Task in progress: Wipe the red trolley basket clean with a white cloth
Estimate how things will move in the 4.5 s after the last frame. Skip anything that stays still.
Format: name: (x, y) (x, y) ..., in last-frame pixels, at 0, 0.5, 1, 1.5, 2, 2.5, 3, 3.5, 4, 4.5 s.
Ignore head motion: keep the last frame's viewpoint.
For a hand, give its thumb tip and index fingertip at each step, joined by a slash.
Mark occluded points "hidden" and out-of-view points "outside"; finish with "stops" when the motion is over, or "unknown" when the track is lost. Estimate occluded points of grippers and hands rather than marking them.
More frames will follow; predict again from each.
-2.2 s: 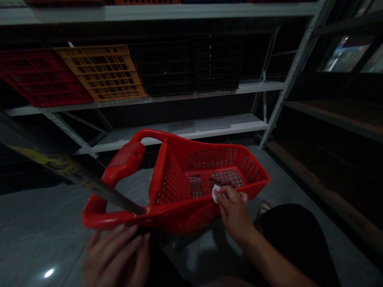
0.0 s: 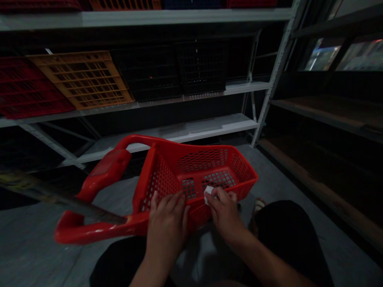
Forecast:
red shopping trolley: (178, 179) (178, 179) (178, 178) (178, 177) (177, 175) (176, 175) stops
small white cloth: (208, 194) (222, 190) (234, 186) (232, 186) (218, 187) (221, 189) (244, 182) (233, 186) (232, 188) (242, 188)
left hand: (187, 206)/(188, 198) (195, 202)/(199, 200) (195, 202)/(198, 198) (194, 202)/(198, 198) (192, 201)/(196, 196) (189, 200)/(192, 196) (189, 200)/(193, 196) (185, 199)/(191, 196) (182, 199)/(187, 196) (188, 196)/(188, 189)
right hand: (213, 202)/(204, 194) (225, 197)/(217, 189) (237, 192)/(230, 185) (237, 193)/(229, 186) (223, 196)/(213, 188) (228, 194)/(219, 187) (251, 188)/(242, 181) (243, 191)/(233, 184) (241, 194)/(231, 186) (251, 192)/(242, 185)

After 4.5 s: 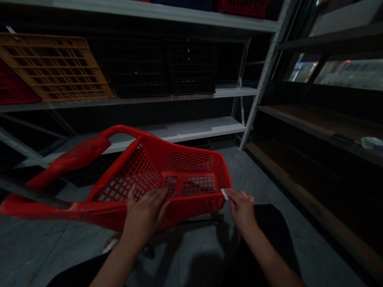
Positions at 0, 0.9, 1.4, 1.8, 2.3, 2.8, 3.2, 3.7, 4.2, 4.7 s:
small white cloth: (224, 194) (213, 204) (212, 203) (212, 208) (209, 206) (213, 196) (207, 213) (214, 198) (213, 198) (208, 209)
left hand: (166, 203)/(168, 195) (191, 206)/(190, 205) (192, 207)/(190, 205) (190, 208)/(189, 206) (188, 210)/(188, 207) (183, 214)/(182, 210) (183, 219)/(180, 212) (183, 219)/(179, 214) (179, 221)/(174, 216) (179, 222)/(174, 215)
right hand: (233, 197)/(225, 190) (221, 213)/(211, 206) (215, 210)/(208, 206) (216, 208)/(209, 205) (214, 212)/(206, 210) (218, 197)/(212, 196) (216, 216)/(207, 214) (218, 205)/(212, 201) (219, 201)/(210, 197) (215, 214)/(205, 208)

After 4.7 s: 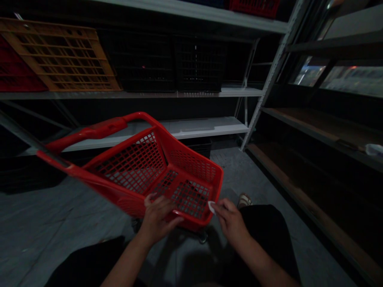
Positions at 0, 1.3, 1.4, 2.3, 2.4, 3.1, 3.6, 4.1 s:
red shopping trolley: (157, 175) (158, 175) (158, 175) (159, 174) (160, 174) (162, 173) (163, 174) (166, 173)
small white cloth: (211, 206) (203, 217) (205, 213) (215, 192) (213, 198) (213, 197) (222, 186) (205, 215)
left hand: (182, 217)/(178, 210) (207, 224)/(206, 225) (207, 226)/(205, 225) (203, 229)/(198, 233) (203, 230)/(198, 232) (198, 232)/(195, 236) (196, 238)/(193, 241) (193, 237)/(189, 240)
right hand: (217, 212)/(208, 205) (212, 222)/(203, 218) (213, 218)/(204, 213) (222, 197)/(214, 193) (219, 205)/(211, 200) (220, 203)/(212, 198) (228, 191)/(221, 185) (216, 222)/(206, 216)

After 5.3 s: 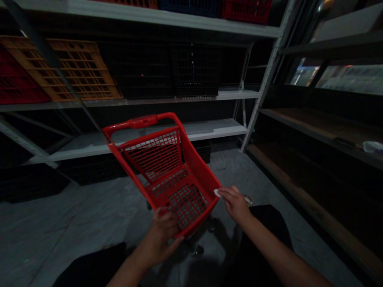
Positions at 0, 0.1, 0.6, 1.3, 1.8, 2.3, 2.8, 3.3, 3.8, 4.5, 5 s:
small white cloth: (217, 192) (216, 193) (209, 202) (207, 200) (203, 205) (202, 196) (198, 212) (199, 211) (198, 207) (194, 208) (193, 210)
left hand: (182, 235)/(177, 241) (180, 234)/(180, 235) (202, 219)/(202, 209) (194, 220)/(194, 223) (189, 225)/(189, 227) (187, 228)/(187, 231) (180, 236)/(181, 240) (183, 237)/(180, 240) (179, 238)/(177, 241) (176, 241)/(173, 239) (200, 228)/(193, 224)
right hand: (224, 196)/(214, 192) (223, 196)/(213, 192) (215, 207)/(206, 203) (214, 207)/(205, 202) (208, 206)/(201, 202) (207, 197)/(201, 195) (203, 211)/(196, 211) (203, 211)/(196, 213) (202, 212)/(194, 211) (199, 212)/(189, 212) (199, 210)/(190, 211)

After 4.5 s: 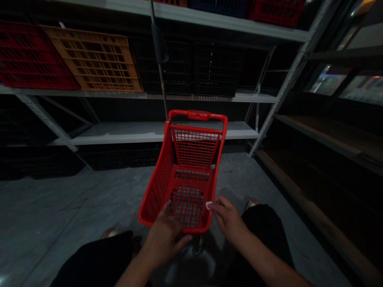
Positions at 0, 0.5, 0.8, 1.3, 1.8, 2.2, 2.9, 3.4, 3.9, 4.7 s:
red shopping trolley: (187, 171) (187, 170) (187, 170) (186, 171) (190, 174) (194, 173) (195, 173) (195, 173) (196, 174) (195, 177)
small white cloth: (209, 205) (208, 207) (210, 193) (209, 187) (206, 201) (208, 198) (215, 183) (214, 182) (209, 190) (211, 186)
left hand: (190, 235)/(187, 233) (214, 225)/(206, 221) (210, 222)/(205, 225) (202, 230)/(197, 234) (194, 235)/(189, 239) (191, 231)/(186, 237) (195, 221)/(190, 217) (195, 209)/(192, 211) (193, 212)/(192, 214) (180, 218)/(179, 221)
right hand: (214, 210)/(205, 208) (213, 208)/(205, 208) (214, 197)/(207, 196) (213, 189)/(206, 188) (213, 206)/(203, 201) (211, 207)/(202, 200) (216, 189)/(210, 185) (216, 187)/(209, 184) (212, 195)/(204, 191) (214, 191)/(207, 187)

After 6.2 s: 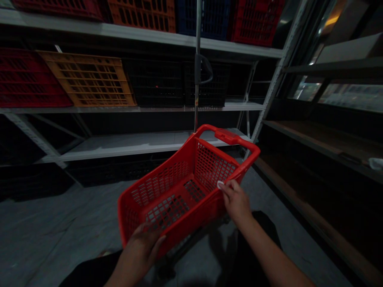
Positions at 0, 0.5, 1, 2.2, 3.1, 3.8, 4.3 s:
red shopping trolley: (188, 190) (188, 188) (187, 186) (182, 183) (178, 184) (176, 183) (170, 179)
small white cloth: (220, 184) (216, 185) (227, 174) (239, 166) (246, 166) (250, 169) (233, 184)
left hand: (163, 237)/(163, 243) (200, 204)/(196, 198) (199, 199)/(198, 200) (190, 199)/(188, 200) (179, 202)/(179, 200) (170, 202)/(170, 202) (229, 194)/(226, 183)
right hand: (223, 191)/(217, 185) (218, 193)/(212, 187) (228, 182)/(223, 175) (239, 174)/(234, 168) (248, 171)/(242, 168) (253, 172)/(247, 168) (240, 188)/(229, 184)

